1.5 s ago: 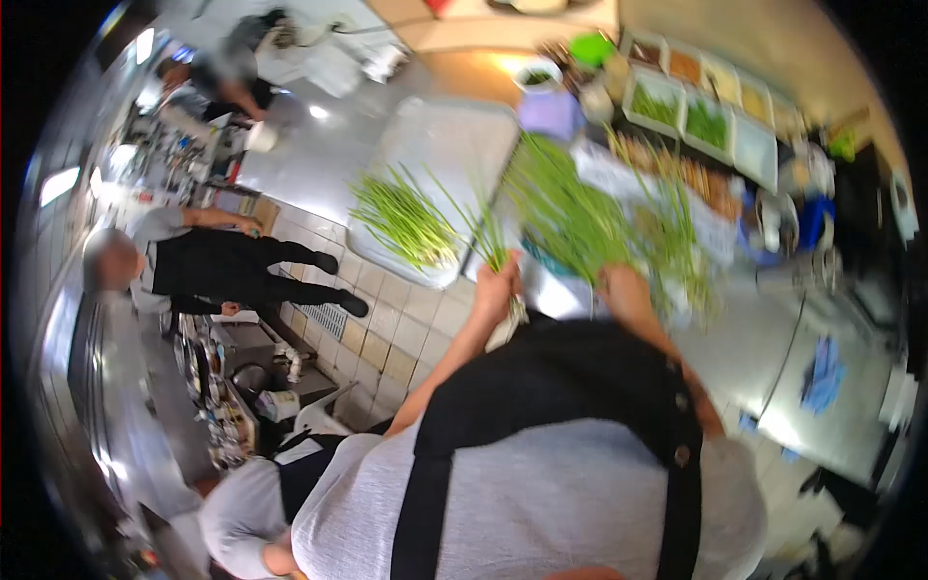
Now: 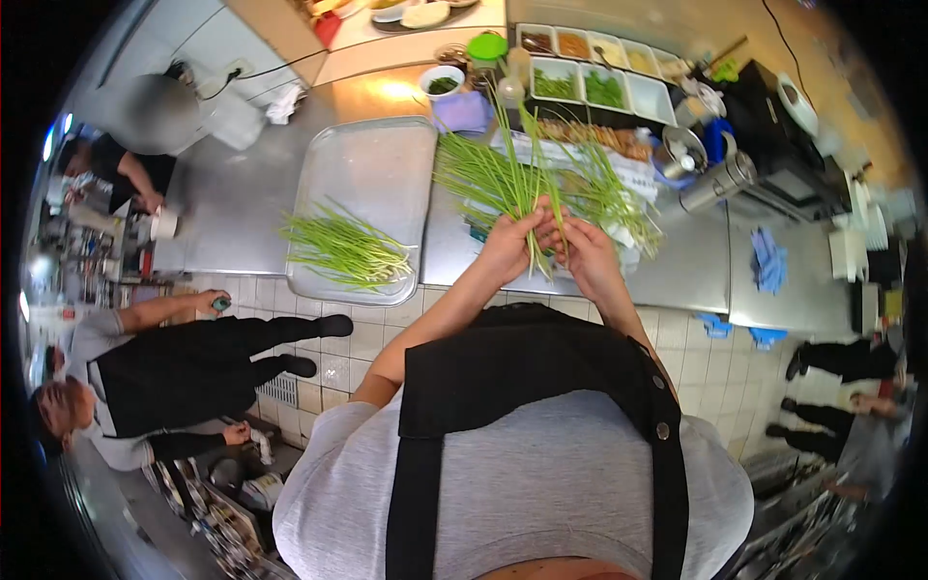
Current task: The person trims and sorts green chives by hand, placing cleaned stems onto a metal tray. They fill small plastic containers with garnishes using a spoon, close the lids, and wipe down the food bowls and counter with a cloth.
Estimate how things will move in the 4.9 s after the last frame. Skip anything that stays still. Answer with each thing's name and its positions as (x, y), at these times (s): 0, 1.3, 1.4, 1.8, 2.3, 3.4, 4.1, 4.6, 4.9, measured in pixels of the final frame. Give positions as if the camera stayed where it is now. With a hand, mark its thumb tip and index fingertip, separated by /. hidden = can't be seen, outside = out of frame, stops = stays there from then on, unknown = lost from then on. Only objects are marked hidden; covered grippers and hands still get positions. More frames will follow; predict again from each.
bunch of green chives: (519, 203) (464, 202) (468, 199) (493, 189) (500, 174) (540, 185) (564, 203) (549, 205) (548, 207)
left hand: (539, 211)/(551, 201) (477, 192)/(480, 185) (485, 193)/(489, 187) (510, 196)/(520, 192) (524, 191)/(531, 185) (551, 212)/(559, 212) (549, 242)/(559, 244) (540, 235)/(547, 239) (540, 237)/(548, 241)
right hand: (567, 226)/(555, 225) (565, 233)/(561, 236) (557, 241)/(555, 241) (539, 259)/(538, 257) (547, 241)/(541, 246) (636, 199)/(642, 189) (629, 160)/(629, 159) (650, 186)/(644, 178) (655, 182)/(653, 179)

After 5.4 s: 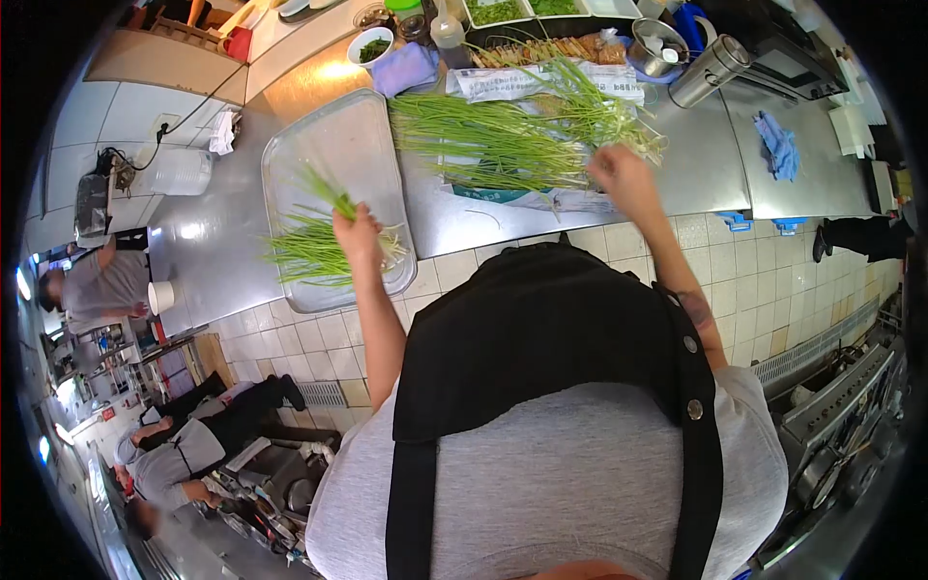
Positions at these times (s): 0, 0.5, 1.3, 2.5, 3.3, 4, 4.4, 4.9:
bunch of green chives: (336, 200) (326, 237) hidden hidden hidden hidden hidden hidden
single green chive stalk: hidden (523, 174) (495, 162) hidden hidden hidden hidden hidden
single green chive stalk: hidden hidden hidden (508, 122) (509, 115) (465, 141) (493, 142) (538, 164)
left hand: (363, 202)/(353, 196) (373, 212)/(346, 207) (519, 167)/(521, 166) (427, 202)/(425, 193) (531, 143)/(534, 130) (487, 155)/(490, 142) (490, 176)/(490, 147) (493, 213)/(507, 181)
right hand: (591, 173)/(600, 155) (547, 199)/(553, 191) (535, 187)/(536, 186) (551, 130)/(551, 133) (583, 138)/(575, 141) (530, 175)/(525, 176) (616, 146)/(610, 145) (577, 116)/(562, 111)

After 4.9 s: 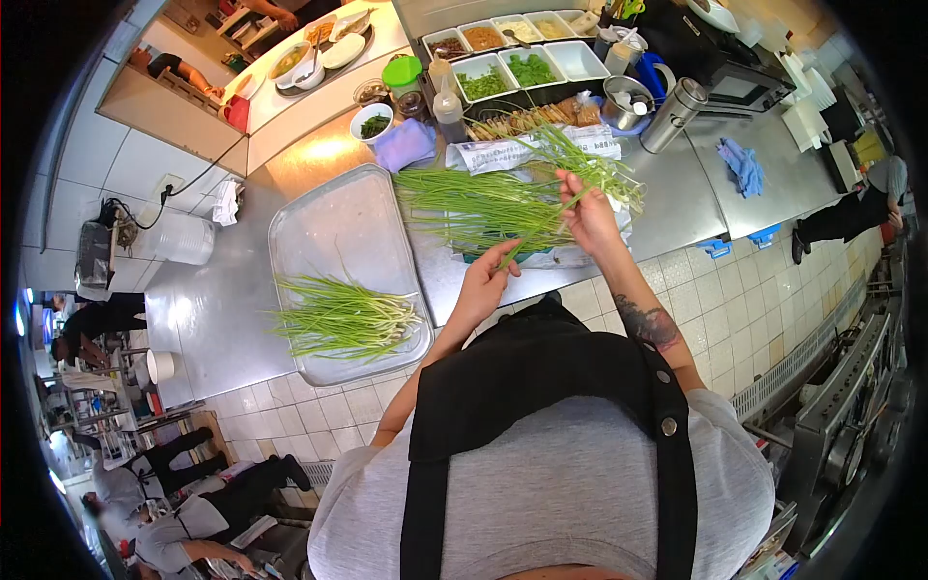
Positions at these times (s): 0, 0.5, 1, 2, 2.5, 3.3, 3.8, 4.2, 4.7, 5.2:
single green chive stalk: (544, 225) (534, 219) (501, 238) (360, 266) hidden hidden hidden hidden hidden hidden
single green chive stalk: hidden hidden hidden hidden hidden hidden (507, 209) (523, 188) (530, 206) (466, 204)
left hand: (508, 274)/(517, 243) (489, 286)/(497, 253) (481, 289)/(484, 257) (386, 296)/(361, 279) (376, 316)/(348, 315) (374, 308)/(331, 313) (385, 301)/(347, 304) (535, 224)/(530, 210) (550, 216)/(548, 216) (494, 213)/(490, 213)
right hand: (573, 177)/(559, 175) (563, 176)/(553, 173) (518, 213)/(512, 214) (591, 178)/(590, 170) (569, 234)/(552, 222) (543, 241)/(538, 230) (544, 222)/(546, 215) (545, 203)/(539, 209) (559, 212)/(554, 218) (597, 178)/(596, 178)

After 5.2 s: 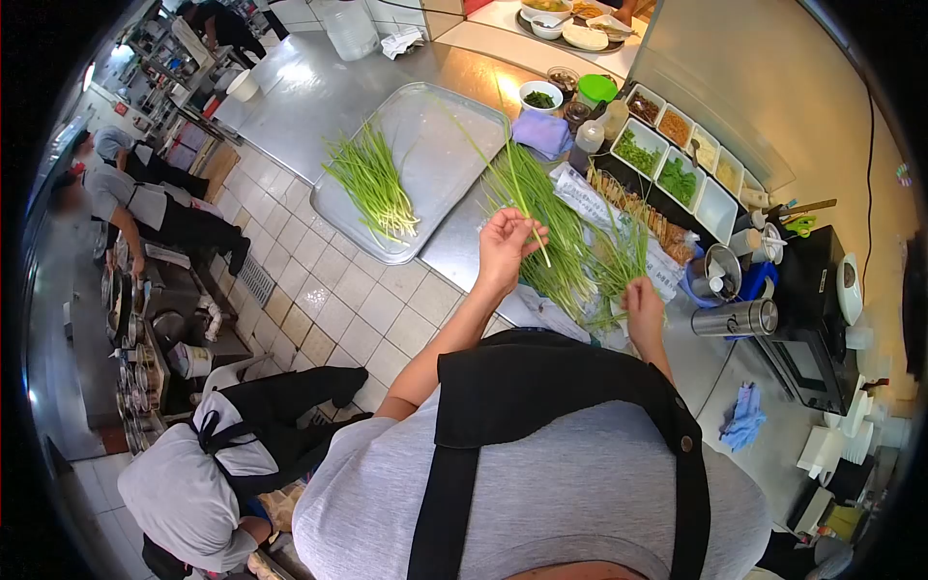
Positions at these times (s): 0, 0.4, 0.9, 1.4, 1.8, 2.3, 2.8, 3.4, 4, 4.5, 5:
single green chive stalk: (519, 196) (560, 210) (583, 221) (480, 236) hidden hidden hidden hidden hidden hidden hidden
single green chive stalk: hidden hidden hidden hidden (554, 253) (558, 255) (546, 243) (497, 226) (556, 237) (576, 232) (493, 217)
left hand: (530, 221)/(527, 218) (549, 264)/(549, 255) (536, 288)/(541, 281) (473, 258)/(473, 249) (417, 218)/(394, 206) (562, 269)/(564, 267) (556, 252)/(556, 254) (535, 244)/(535, 246) (555, 285)/(552, 284) (556, 293)/(558, 292) (499, 244)/(501, 240)
right hand: (630, 290)/(630, 289) (622, 252)/(619, 242) (610, 189)/(600, 186) (622, 224)/(628, 223) (563, 283)/(570, 280) (567, 271)/(566, 276) (575, 267)/(576, 271) (656, 293)/(661, 279) (569, 207)/(560, 203) (580, 201)/(583, 196) (650, 220)/(645, 208)

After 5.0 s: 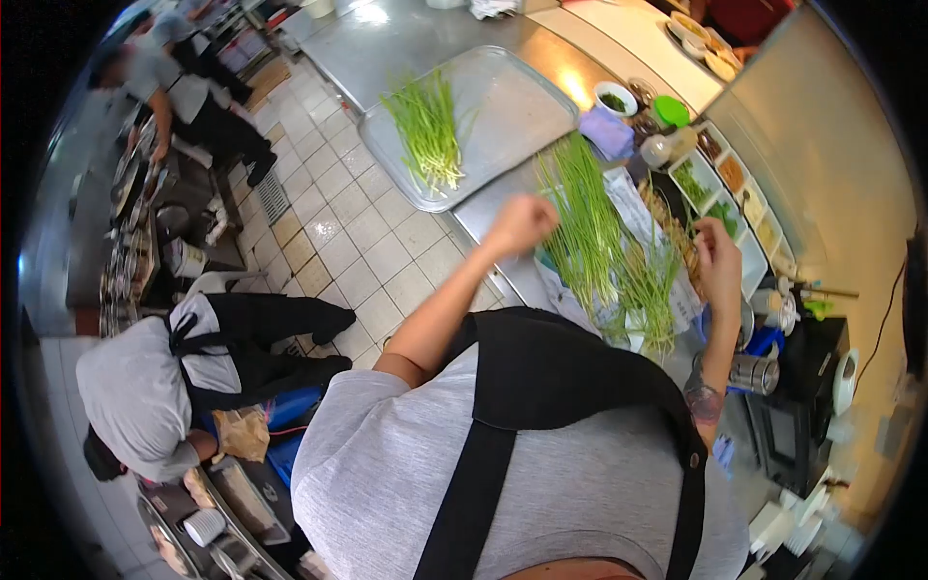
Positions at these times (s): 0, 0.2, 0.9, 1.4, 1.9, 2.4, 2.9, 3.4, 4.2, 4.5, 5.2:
single green chive stalk: hidden hidden hidden hidden (607, 245) (616, 227) (601, 229) (594, 234) stops
left hand: (543, 221)/(546, 218) (454, 140)/(425, 116) unknown
right hand: (697, 245)/(696, 233) (649, 295)/(650, 293) unknown

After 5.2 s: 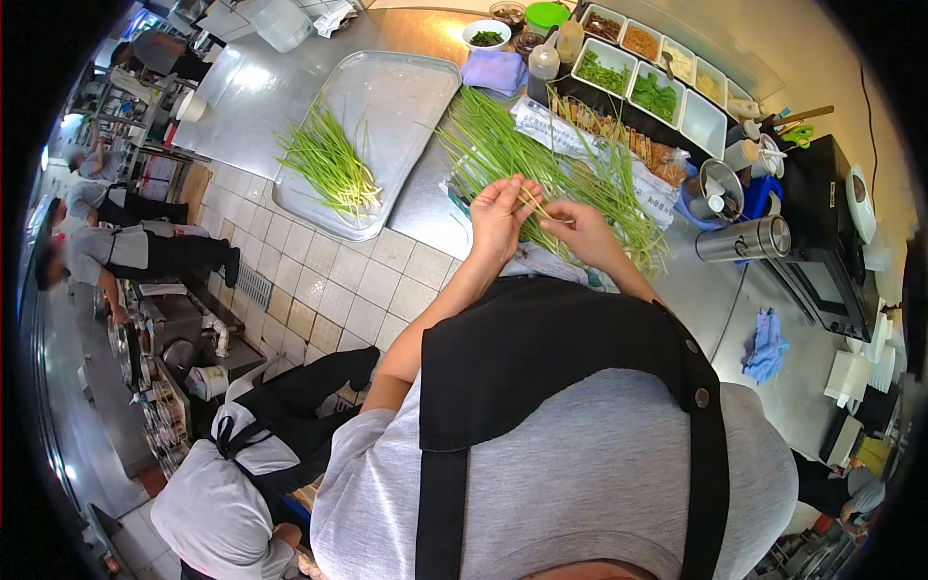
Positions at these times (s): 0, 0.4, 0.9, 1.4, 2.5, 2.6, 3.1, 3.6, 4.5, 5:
single green chive stalk: (508, 177) (478, 172) (507, 171) (565, 205) (529, 197) (525, 197) (483, 173) (556, 189) (597, 170) (604, 175)
left hand: (515, 181)/(521, 181) (488, 180)/(493, 182) (517, 200)/(521, 195) (523, 207)/(527, 215) (544, 207)/(542, 211) (540, 204)/(538, 208) (510, 188)/(508, 182) (541, 207)/(550, 198) (546, 211)/(558, 218) (551, 218)/(556, 228)
right hand: (557, 223)/(559, 207) (601, 204)/(597, 213) (606, 196)/(599, 210) (645, 166)/(634, 173) (554, 213)/(559, 220) (561, 206)/(564, 214) (640, 206)/(647, 199) (564, 189)/(550, 188) (615, 162)/(605, 158) (655, 152)/(655, 151)

